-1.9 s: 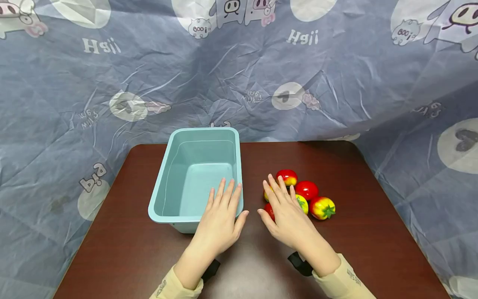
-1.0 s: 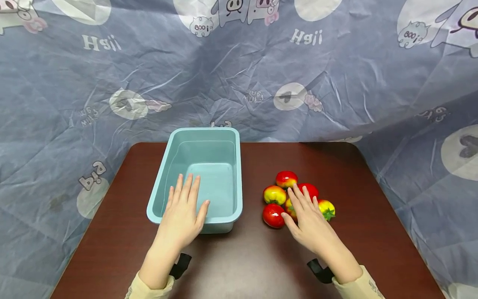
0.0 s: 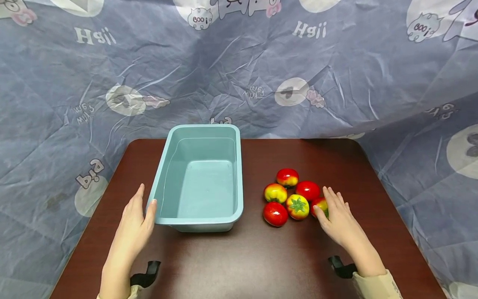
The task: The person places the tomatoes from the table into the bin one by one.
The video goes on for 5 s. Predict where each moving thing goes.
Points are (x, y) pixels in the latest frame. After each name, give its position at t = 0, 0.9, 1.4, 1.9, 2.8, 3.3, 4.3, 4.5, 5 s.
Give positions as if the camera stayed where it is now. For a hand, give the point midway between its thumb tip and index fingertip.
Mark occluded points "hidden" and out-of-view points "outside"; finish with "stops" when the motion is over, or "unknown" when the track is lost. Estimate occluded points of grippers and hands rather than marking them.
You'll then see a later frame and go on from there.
light blue plastic bin: (199, 175) (199, 175) (199, 175) (199, 174) (200, 175) (199, 175) (202, 177) (204, 178) (209, 180)
red and yellow tomato: (321, 208) (321, 208) (319, 207) (319, 206) (323, 207) (325, 199) (310, 184) (308, 182) (295, 173)
left hand: (153, 192) (153, 198) (154, 202) (155, 202) (155, 202) (155, 203) (157, 206) (159, 207) (165, 208)
right hand: (324, 199) (328, 200) (327, 202) (325, 204) (329, 207) (332, 198) (318, 183) (315, 180) (303, 171)

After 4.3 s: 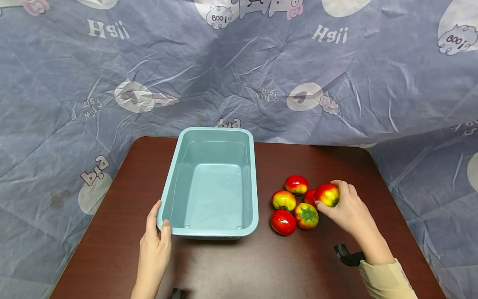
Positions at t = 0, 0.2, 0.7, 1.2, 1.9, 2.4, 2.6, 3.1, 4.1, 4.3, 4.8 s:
light blue plastic bin: (212, 181) (214, 183) (220, 184) (230, 187) (236, 190) stops
red and yellow tomato: (327, 196) (326, 194) (316, 185) (308, 180) (295, 179) (286, 183) (283, 186) (280, 197) (278, 217) stops
left hand: (166, 211) (168, 211) (174, 213) (186, 216) (195, 220) stops
right hand: (332, 193) (330, 191) (318, 181) (308, 176) (293, 177) (283, 181) (280, 183) (272, 192) (262, 210) stops

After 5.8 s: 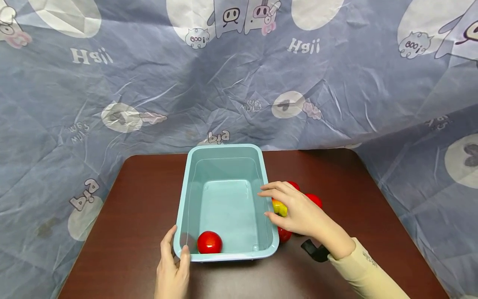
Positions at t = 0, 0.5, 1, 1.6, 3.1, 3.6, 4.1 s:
red and yellow tomato: (292, 228) (292, 228) (292, 228) (292, 228) (300, 220) (300, 220) (300, 226)
right hand: (268, 206) (284, 203) (296, 206) (302, 210) (301, 220) (300, 222) (299, 229)

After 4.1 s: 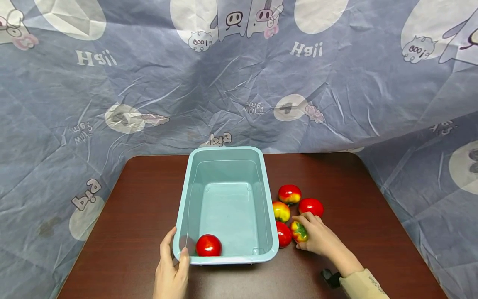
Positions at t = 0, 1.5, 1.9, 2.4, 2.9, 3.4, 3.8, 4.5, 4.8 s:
red and yellow tomato: (300, 231) (300, 224) (299, 213) (298, 207) (295, 202) (289, 195) (283, 189) (266, 189) (262, 192)
right hand: (300, 232) (300, 223) (300, 213) (299, 207) (296, 201) (291, 195) (285, 186) (266, 187) (262, 190)

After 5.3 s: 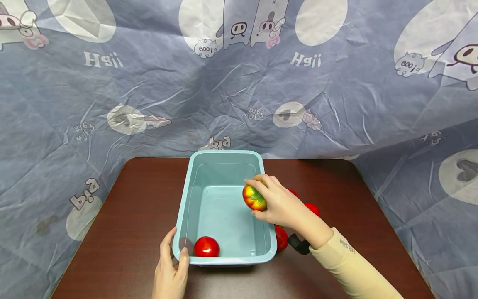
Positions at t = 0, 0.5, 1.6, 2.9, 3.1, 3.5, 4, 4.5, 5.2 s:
red and yellow tomato: (255, 198) (249, 205) (234, 250) stops
mostly red tomato: (312, 209) (312, 209) (312, 209) (312, 209) (306, 213) (304, 212) (302, 212) (302, 214) (303, 216)
right hand: (254, 197) (248, 205) (286, 195) (307, 207) (308, 209) (308, 211) (307, 212) (307, 215) (309, 216)

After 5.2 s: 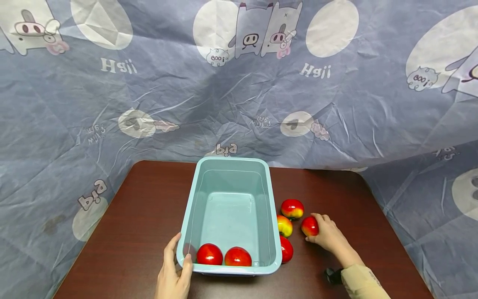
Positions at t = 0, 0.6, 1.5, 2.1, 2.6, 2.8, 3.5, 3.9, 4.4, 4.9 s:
mostly red tomato: (310, 227) (313, 224) (311, 210) (304, 200) (297, 195) (295, 194) (279, 188) (267, 191) (259, 197) (253, 205)
right hand: (315, 227) (318, 224) (315, 209) (309, 197) (302, 193) (299, 192) (282, 185) (271, 189) (261, 197) (254, 206)

